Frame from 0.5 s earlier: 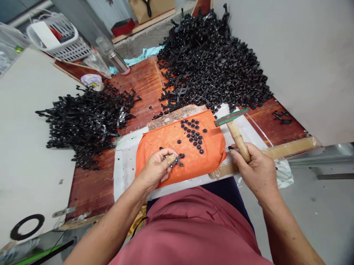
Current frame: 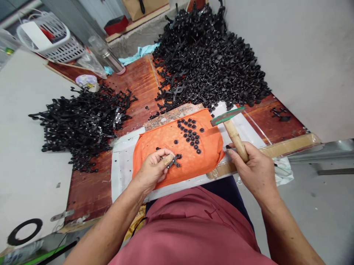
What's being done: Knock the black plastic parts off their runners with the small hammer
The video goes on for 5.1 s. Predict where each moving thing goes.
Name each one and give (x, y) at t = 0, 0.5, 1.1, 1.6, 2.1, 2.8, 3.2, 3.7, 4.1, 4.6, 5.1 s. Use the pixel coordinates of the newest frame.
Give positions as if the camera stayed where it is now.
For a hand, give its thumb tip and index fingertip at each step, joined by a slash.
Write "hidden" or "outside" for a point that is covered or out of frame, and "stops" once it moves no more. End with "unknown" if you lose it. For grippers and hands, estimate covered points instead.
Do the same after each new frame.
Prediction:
small hammer with green head and wooden handle: (235, 138) (234, 138) (182, 149) (179, 142) (177, 143) (182, 144) (205, 166) (198, 167) (202, 165) (201, 166) (184, 154)
black cross-shaped plastic part: (174, 160) (174, 160) (174, 159) (171, 160) (173, 161) (172, 161) (172, 163) (172, 163) (173, 163) (172, 162) (173, 168)
left hand: (177, 155)/(172, 159) (177, 155)/(173, 159) (178, 155)/(173, 157) (175, 154)/(171, 158) (177, 155)/(174, 159) (177, 156)/(174, 159) (176, 156)/(172, 158) (176, 156)/(171, 161) (175, 156)/(171, 161) (175, 155)/(171, 159) (169, 170)/(176, 161)
right hand: (230, 151)/(231, 150) (230, 152)/(229, 149) (192, 165)/(194, 168) (188, 158)/(185, 159) (188, 159)/(186, 160) (189, 159)/(191, 160) (219, 183)/(210, 162) (213, 181)/(205, 163) (213, 180)/(206, 160) (213, 179)/(204, 161) (183, 170)/(183, 172)

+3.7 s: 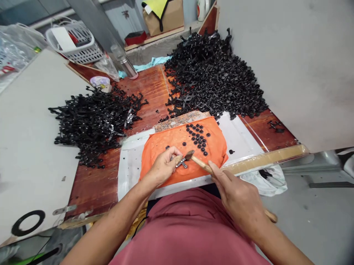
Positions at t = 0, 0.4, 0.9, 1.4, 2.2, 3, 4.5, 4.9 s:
small hammer with green head and wooden handle: (206, 167) (210, 165) (207, 167) (195, 154) (225, 150) (231, 150) (201, 149) (201, 150)
black cross-shaped plastic part: (182, 162) (182, 162) (181, 162) (185, 166) (171, 155) (179, 151) stops
left hand: (186, 156)/(181, 160) (185, 156)/(180, 160) (185, 155)/(180, 160) (183, 166)/(186, 160) (173, 141)/(174, 146) (178, 141)/(180, 144) (176, 141)/(177, 141) (176, 141)/(176, 142)
right hand: (219, 180)/(213, 163) (219, 179)/(214, 161) (219, 179)/(211, 162) (194, 168)/(193, 170) (220, 162)/(219, 152) (226, 161)/(225, 153) (213, 162)/(206, 144) (212, 163)/(203, 146)

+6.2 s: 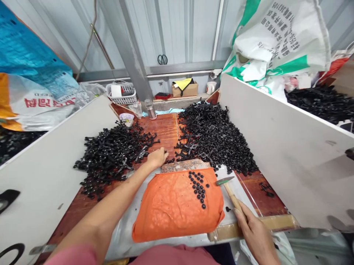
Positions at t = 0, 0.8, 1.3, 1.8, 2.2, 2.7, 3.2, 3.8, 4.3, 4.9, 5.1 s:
small hammer with green head and wooden handle: (233, 199) (232, 199) (233, 202) (214, 192) (210, 190) (221, 193) (231, 198) stops
black cross-shaped plastic part: hidden hidden (180, 171) (197, 201) (191, 193) (180, 184) (182, 185) (183, 183) stops
left hand: (168, 154)/(165, 153) (194, 146)/(197, 143) (182, 170)/(185, 169) (196, 204)/(197, 206) (185, 193)/(187, 190) (184, 176)/(182, 184) (183, 176)/(181, 184) (184, 177)/(181, 184) (184, 177)/(182, 184) (183, 177)/(182, 183) (185, 178)/(183, 182)
right hand: (237, 209)/(233, 199) (234, 208)/(232, 199) (233, 210)/(233, 201) (212, 204)/(208, 201) (202, 202)/(204, 205) (216, 203)/(213, 197) (228, 208)/(226, 204) stops

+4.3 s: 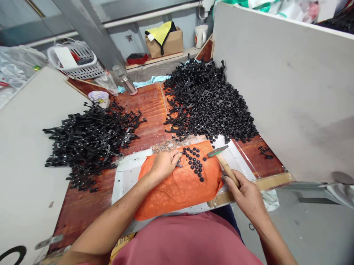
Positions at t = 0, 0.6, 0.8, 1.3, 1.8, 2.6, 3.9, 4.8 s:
small hammer with green head and wooden handle: (227, 169) (227, 169) (227, 169) (211, 159) (199, 157) (227, 154) (226, 161) (225, 162)
black cross-shaped plastic part: (179, 161) (179, 161) (181, 162) (180, 160) (180, 161) hidden (174, 149) (180, 155)
right hand: (226, 178)/(224, 174) (226, 178)/(224, 174) (226, 177)/(224, 173) (219, 171)/(214, 157) (210, 166)/(202, 152) (229, 165)/(228, 150) (226, 169)/(225, 159) (225, 169)/(225, 160)

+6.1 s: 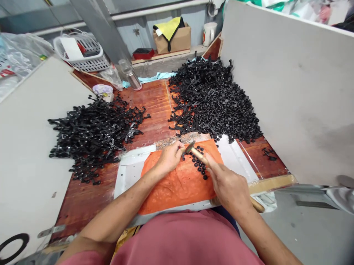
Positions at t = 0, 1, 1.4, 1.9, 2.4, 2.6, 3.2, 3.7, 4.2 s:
small hammer with green head and wooden handle: (202, 158) (196, 157) (226, 160) (232, 164) (230, 164) (217, 163) (207, 159) (204, 157) (197, 159)
black cross-shaped plastic part: (183, 153) (188, 172) (180, 159) (186, 157) (186, 158) (187, 158) (186, 159) (184, 157) (186, 168)
left hand: (182, 150)/(184, 152) (186, 172)/(192, 164) (180, 152)/(182, 155) (183, 149)/(187, 152) (183, 150)/(186, 151) (182, 150)/(185, 150) (184, 148)/(184, 148) (182, 149)/(184, 149) (188, 173)/(193, 165)
right hand: (211, 170)/(206, 155) (193, 172)/(193, 171) (220, 169)/(218, 164) (229, 173)/(228, 170) (231, 173)/(227, 168) (225, 174)/(221, 161) (216, 171)/(211, 156) (199, 171)/(200, 163) (195, 173)/(194, 173)

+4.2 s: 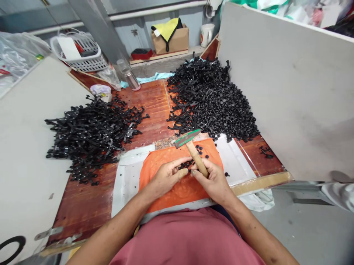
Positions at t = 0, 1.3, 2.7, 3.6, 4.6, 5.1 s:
small hammer with green head and wooden handle: (196, 157) (234, 163) (215, 159) (217, 156) (212, 161) (205, 160)
black cross-shaped plastic part: (185, 166) (188, 156) (190, 156) (190, 155) (187, 157) (187, 158)
left hand: (187, 171)/(192, 163) (188, 157)/(183, 162) (188, 157)/(185, 161) (188, 155)/(185, 162) (185, 160)/(181, 165) (184, 159)/(180, 166)
right hand: (194, 170)/(193, 171) (232, 173)/(230, 171) (219, 171)/(214, 157) (224, 168)/(220, 152) (218, 173)/(212, 157) (214, 170)/(209, 154)

